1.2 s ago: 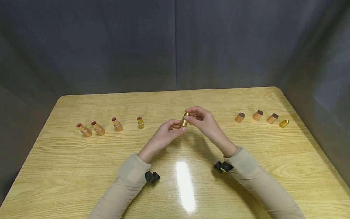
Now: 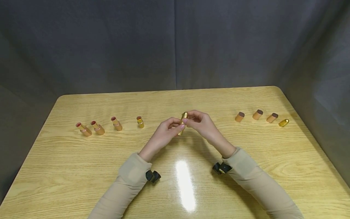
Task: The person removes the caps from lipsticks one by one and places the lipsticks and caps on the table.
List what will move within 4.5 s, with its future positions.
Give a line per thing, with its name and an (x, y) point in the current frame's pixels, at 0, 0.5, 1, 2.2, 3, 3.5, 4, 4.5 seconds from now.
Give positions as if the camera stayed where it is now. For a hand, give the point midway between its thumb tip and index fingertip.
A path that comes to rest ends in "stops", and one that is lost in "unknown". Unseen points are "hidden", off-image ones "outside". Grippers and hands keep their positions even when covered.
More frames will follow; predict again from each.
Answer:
gold lipstick tube: (181, 129) (182, 129) (181, 129) (184, 128) (177, 125) (167, 122) (157, 120) (153, 118)
gold bullet-shaped lipstick cap: (184, 117) (186, 116) (185, 116) (189, 113) (194, 110) (197, 108) (203, 106) (206, 106)
left hand: (184, 123) (186, 123) (185, 122) (186, 122) (179, 120) (170, 117) (161, 114) (156, 112)
right hand: (183, 118) (185, 117) (185, 116) (189, 112) (195, 106) (199, 104) (203, 103) (206, 104)

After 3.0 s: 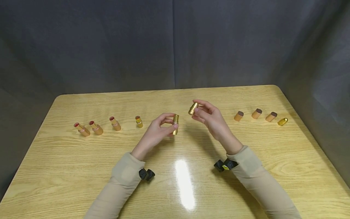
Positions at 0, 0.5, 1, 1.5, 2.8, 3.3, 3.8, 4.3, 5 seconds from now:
gold lipstick tube: (176, 125) (166, 122) (156, 119) (151, 118) (137, 116) (126, 116) (113, 117) (98, 117) (74, 118)
gold bullet-shaped lipstick cap: (193, 109) (196, 107) (202, 105) (205, 105) (213, 108) (216, 110) (217, 112) (217, 114) (218, 115)
left hand: (178, 119) (169, 116) (160, 113) (155, 111) (142, 111) (130, 110) (118, 110) (103, 111) (79, 113)
right hand: (194, 106) (198, 103) (202, 102) (205, 103) (211, 107) (214, 109) (216, 111) (215, 113) (216, 114)

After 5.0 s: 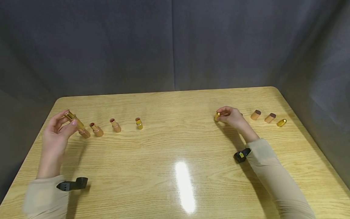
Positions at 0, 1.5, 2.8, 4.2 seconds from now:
gold lipstick tube: (75, 120) (62, 130) (68, 133) (71, 135)
left hand: (80, 115) (67, 125) (75, 128) (79, 131)
right hand: (215, 115) (215, 117) (221, 114) (222, 110)

